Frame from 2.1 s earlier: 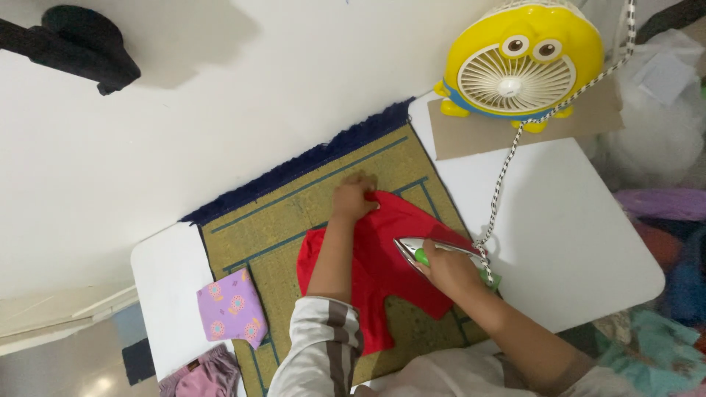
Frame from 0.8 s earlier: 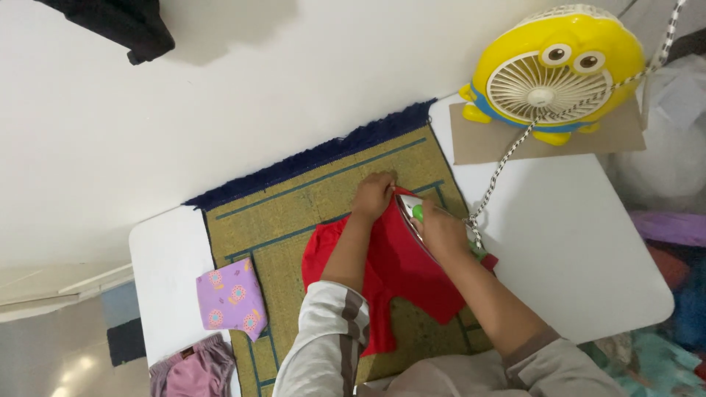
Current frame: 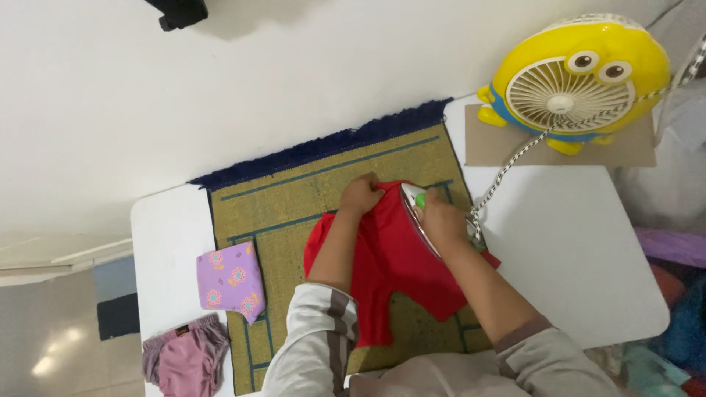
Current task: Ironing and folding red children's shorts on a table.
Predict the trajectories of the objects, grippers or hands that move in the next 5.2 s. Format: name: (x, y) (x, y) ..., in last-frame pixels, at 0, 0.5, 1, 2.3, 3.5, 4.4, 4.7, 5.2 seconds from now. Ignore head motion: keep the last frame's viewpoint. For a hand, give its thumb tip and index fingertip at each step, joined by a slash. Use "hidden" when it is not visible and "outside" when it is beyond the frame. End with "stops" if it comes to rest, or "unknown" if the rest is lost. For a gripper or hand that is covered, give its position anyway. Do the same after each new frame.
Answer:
red children's shorts: (390, 256) (383, 256) (380, 256) (374, 266) (380, 267) (377, 263) (383, 251) (375, 253)
green clothes iron: (435, 221) (425, 226) (419, 232) (407, 267) (559, 283) (579, 280) stops
left hand: (381, 192)/(373, 188) (378, 204)/(374, 183) (367, 213)/(381, 195) (359, 222)/(370, 216) (439, 354)/(436, 318) (355, 262)/(351, 245) (349, 215)/(345, 194) (336, 214)/(328, 200)
right hand: (414, 209)/(431, 201) (403, 214)/(419, 204) (395, 226)/(412, 218) (382, 260)/(397, 250) (565, 283)/(581, 283) (578, 323)/(606, 324) (420, 322)/(413, 312) (378, 278)/(386, 276)

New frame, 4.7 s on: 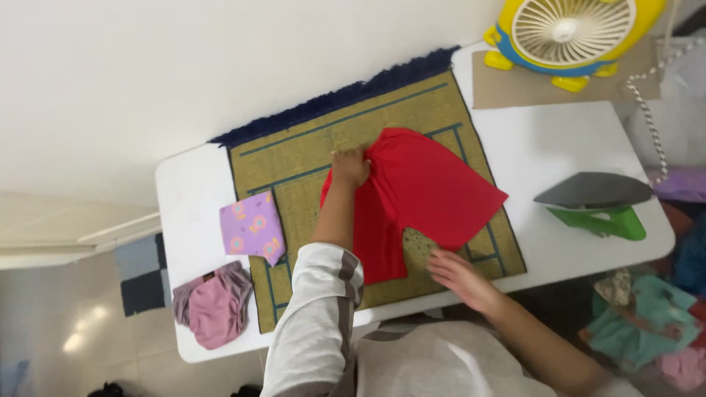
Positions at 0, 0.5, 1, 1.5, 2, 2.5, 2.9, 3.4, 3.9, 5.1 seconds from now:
red children's shorts: (403, 198) (396, 198) (364, 204) (340, 172) (377, 216) (377, 217) (373, 212) (369, 215) (374, 220) (375, 223)
left hand: (370, 161)/(365, 141) (359, 156)/(350, 145) (303, 201)/(309, 169) (308, 211)/(299, 205) (353, 293)/(343, 285) (343, 274)/(339, 278) (348, 280)/(342, 275) (338, 273)/(336, 275) (337, 277)/(335, 259) (331, 259)/(324, 243)
right hand: (443, 257)/(435, 251) (400, 219)/(408, 218) (407, 208)/(409, 192) (404, 166)/(400, 157) (422, 220)/(423, 208) (368, 179)/(364, 166) (363, 152)/(365, 145) (336, 207)/(329, 188) (397, 263)/(392, 241) (407, 230)/(412, 216)

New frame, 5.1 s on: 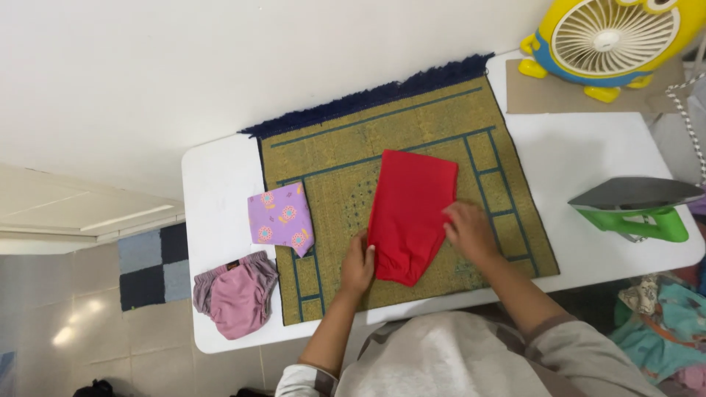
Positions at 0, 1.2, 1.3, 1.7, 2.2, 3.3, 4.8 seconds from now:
left hand: (370, 247)/(363, 231) (371, 246)/(368, 242) (365, 242)/(364, 239) (362, 253)/(364, 248) (373, 244)/(371, 241) (393, 245)/(402, 224) (390, 195)/(390, 198)
right hand: (448, 219)/(454, 206) (431, 248)/(431, 250) (432, 251)/(432, 253) (425, 267)/(424, 257) (423, 243)/(425, 245) (409, 258)/(407, 229) (422, 194)/(424, 192)

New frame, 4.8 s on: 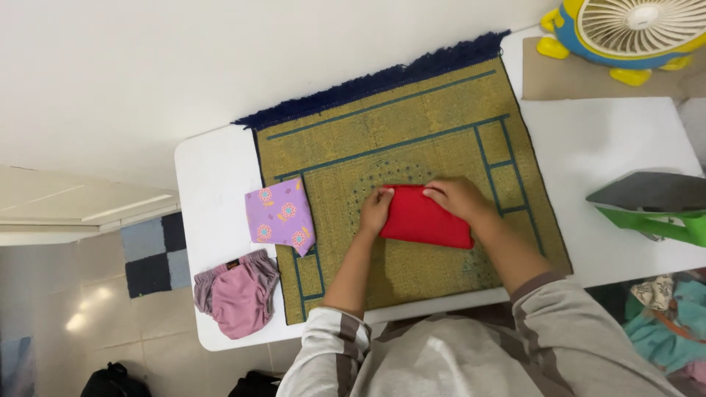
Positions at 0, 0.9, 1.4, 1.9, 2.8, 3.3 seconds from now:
red children's shorts: (426, 216) (424, 210) (428, 213) (423, 215) (394, 265) (220, 264)
left hand: (391, 190)/(391, 192) (417, 208)/(418, 182) (439, 203)/(440, 179) (410, 205)/(403, 182) (361, 257)/(355, 251) (186, 287)/(171, 281)
right hand: (424, 193)/(427, 189) (423, 211)/(432, 181) (438, 213)/(448, 185) (428, 218)/(437, 188) (417, 250)/(421, 234) (241, 247)/(245, 226)

